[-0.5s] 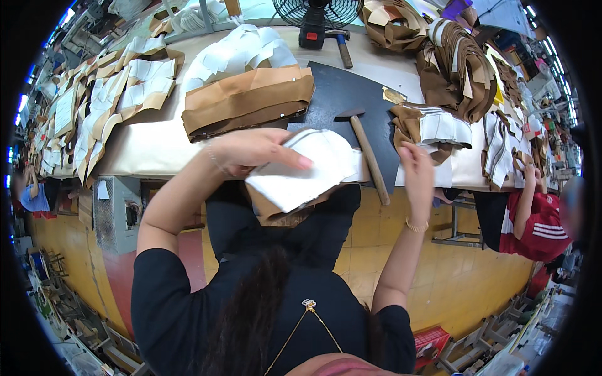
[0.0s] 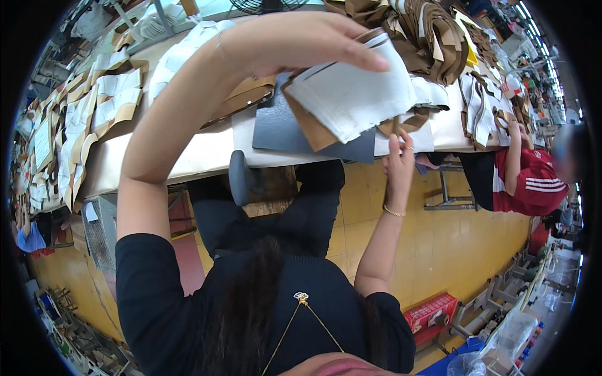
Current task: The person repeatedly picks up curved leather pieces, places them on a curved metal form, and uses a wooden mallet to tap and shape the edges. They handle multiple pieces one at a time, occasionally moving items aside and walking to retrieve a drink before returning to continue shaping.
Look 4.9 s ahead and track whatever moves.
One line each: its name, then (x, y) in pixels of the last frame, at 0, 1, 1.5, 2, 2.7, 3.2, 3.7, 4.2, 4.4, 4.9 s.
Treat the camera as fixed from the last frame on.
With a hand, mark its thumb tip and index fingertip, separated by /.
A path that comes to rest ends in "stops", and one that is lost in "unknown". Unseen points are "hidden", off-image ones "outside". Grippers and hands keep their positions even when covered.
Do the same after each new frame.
brown leather strip with white backing: (350, 92) (316, 140) (320, 140) (319, 138) (312, 138) (311, 142) (308, 140) stops
wooden-handled hammer: (397, 132) (379, 138) (390, 129) (377, 128) (367, 126) (357, 125) (345, 129) (346, 123) (339, 129) (331, 129)
left hand: (383, 76)/(363, 70) (352, 122)/(355, 116) (358, 122)/(355, 121) (348, 120)/(348, 122) (337, 121)/(340, 119) (328, 125)/(330, 121) (321, 123)/(321, 120) (318, 127)/(317, 123) (312, 125)/(314, 120) (302, 127)/(303, 125)
right hand: (390, 135)/(393, 131) (378, 155)/(385, 138) (383, 143)/(392, 124) (379, 143)/(385, 124) (368, 144)/(372, 123) (358, 143)/(362, 122) (349, 146)/(352, 126) (345, 145)/(347, 123) (344, 146)/(346, 124) (341, 147)/(340, 125)

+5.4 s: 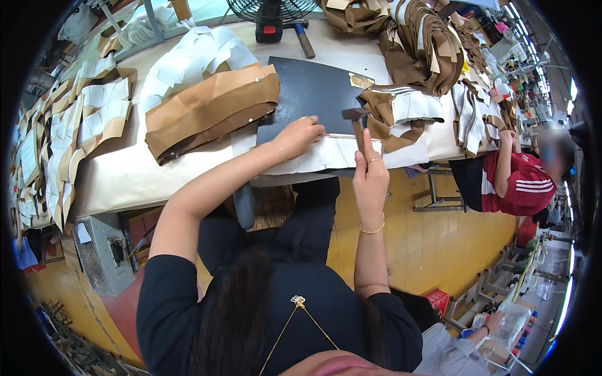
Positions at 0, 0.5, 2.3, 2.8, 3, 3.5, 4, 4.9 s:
brown leather strip with white backing: (318, 155) (328, 154) (335, 155) (347, 153) (346, 152) (343, 151) (342, 151) (244, 363)
wooden-handled hammer: (359, 134) (357, 139) (314, 158) (337, 144) (326, 149) (319, 143) (306, 154) (326, 103)
left hand: (318, 139)/(318, 137) (320, 142)/(321, 140) (290, 153)/(290, 150) (300, 146)/(303, 141) (297, 147)/(299, 142) (286, 152)/(288, 148) (286, 157)/(281, 153) outside
right hand: (356, 155)/(362, 131) (355, 158)/(360, 136) (322, 172)/(320, 150) (339, 163)/(341, 138) (332, 164)/(332, 141) (328, 161)/(325, 138) (316, 167)/(312, 143) (316, 100)/(345, 85)

